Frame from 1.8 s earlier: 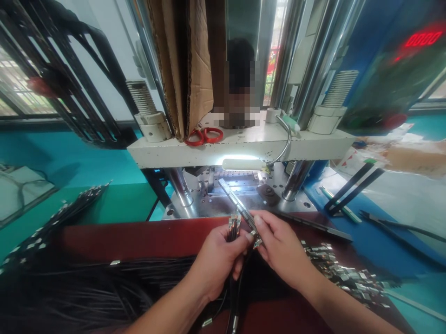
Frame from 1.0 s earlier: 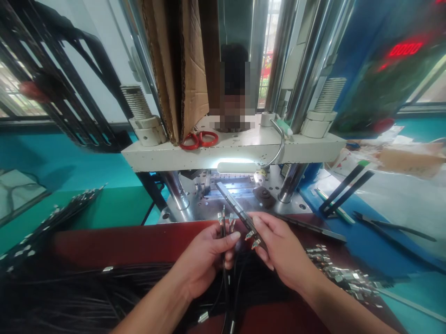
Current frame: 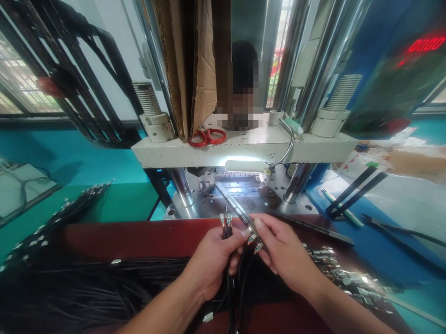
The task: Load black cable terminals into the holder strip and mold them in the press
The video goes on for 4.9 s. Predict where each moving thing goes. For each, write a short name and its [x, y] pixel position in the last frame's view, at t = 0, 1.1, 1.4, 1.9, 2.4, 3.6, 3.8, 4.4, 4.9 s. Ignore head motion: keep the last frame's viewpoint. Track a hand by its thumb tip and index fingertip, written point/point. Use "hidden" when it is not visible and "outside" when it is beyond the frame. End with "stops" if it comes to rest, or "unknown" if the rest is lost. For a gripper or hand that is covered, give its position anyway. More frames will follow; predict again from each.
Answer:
left hand: [249, 230]/[242, 247] [237, 219]/[234, 226] [242, 223]/[237, 235] [244, 227]/[237, 241] [219, 220]/[217, 218] [233, 226]/[229, 233] [231, 225]/[227, 235] [231, 225]/[227, 235] [234, 225]/[231, 232]

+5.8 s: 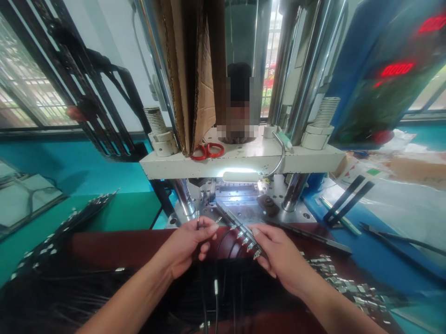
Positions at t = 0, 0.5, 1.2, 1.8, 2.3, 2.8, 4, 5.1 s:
metal holder strip: [238, 225] [237, 226] [239, 228] [235, 229] [236, 230] [236, 235] hidden [239, 191]
bunch of black cables with metal terminals: [224, 275] [227, 273] [228, 276] [226, 273] [227, 274] [226, 281] hidden [233, 229]
left hand: [220, 224]/[215, 230] [229, 223]/[225, 234] [218, 221]/[215, 229] [224, 222]/[221, 231] [224, 222]/[219, 235] [215, 216]/[217, 222] [198, 243]/[200, 216] [203, 247]/[218, 232]

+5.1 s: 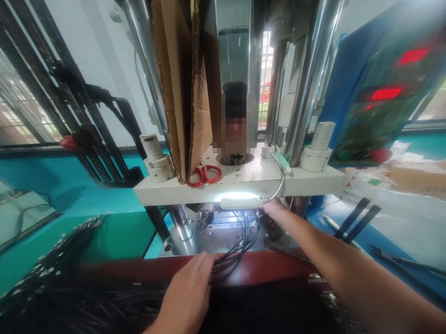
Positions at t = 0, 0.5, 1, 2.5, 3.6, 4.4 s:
left hand: [200, 282]/[217, 261] [204, 287]/[219, 263] [213, 230]/[222, 215] [230, 212]/[234, 206] [246, 204]/[244, 200] [250, 208]/[247, 201]
right hand: [255, 190]/[256, 187] [253, 191]/[255, 187] [252, 195]/[254, 192] [243, 218]/[238, 217] [254, 217]/[251, 210] [258, 213]/[254, 212]

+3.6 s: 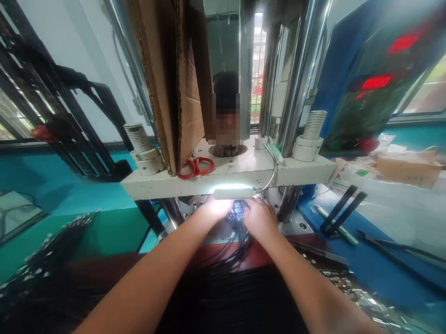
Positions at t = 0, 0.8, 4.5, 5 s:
bunch of black cables with metal terminals: [236, 252] [236, 250] [217, 246] [217, 246]

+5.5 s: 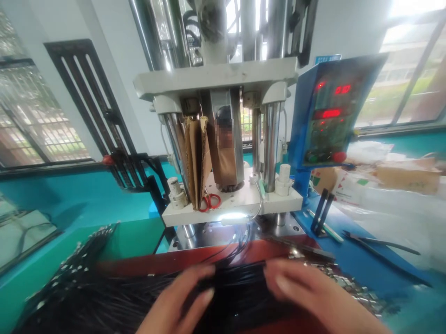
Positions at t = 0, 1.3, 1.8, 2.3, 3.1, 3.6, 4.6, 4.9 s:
left hand: [210, 300]/[214, 275] [219, 264]/[218, 275] [218, 276]/[221, 277] [218, 271]/[220, 271] [223, 283]/[223, 276] [220, 273]/[221, 275] [215, 265]/[213, 268] [209, 285]/[209, 283]
right hand: [283, 287]/[279, 285] [244, 269]/[246, 273] [244, 277]/[245, 275] [243, 270]/[244, 272] [244, 262]/[243, 265] [244, 262]/[245, 269] [276, 255]/[264, 254] [293, 249]/[281, 251]

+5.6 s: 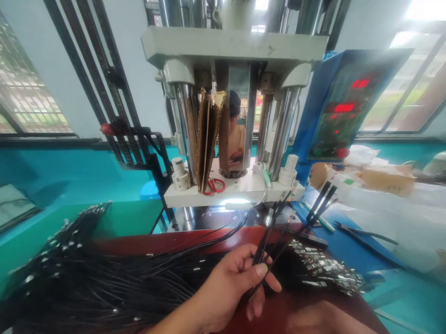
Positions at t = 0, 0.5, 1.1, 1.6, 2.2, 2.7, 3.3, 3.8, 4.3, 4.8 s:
bunch of black cables with metal terminals: [262, 256] [252, 239] [256, 233] [257, 231] [258, 232] [259, 233] [258, 234] [259, 233] [264, 229] [284, 228]
left hand: [265, 265]/[268, 265] [258, 258]/[260, 250] [255, 254]/[261, 242] [253, 253]/[256, 245] [255, 258]/[249, 257] [256, 257]/[243, 260] [253, 251]/[249, 252] [252, 255]/[248, 250] [260, 265]/[261, 247] [234, 232]/[238, 213]
right hand: [283, 327]/outside [269, 223]/[264, 221] [257, 230]/[256, 231] [256, 225]/[253, 232] [261, 220]/[257, 220] [261, 223]/[260, 229] [263, 223]/[258, 225] [267, 220]/[267, 233] [256, 218]/[254, 214] [260, 227]/[262, 240]

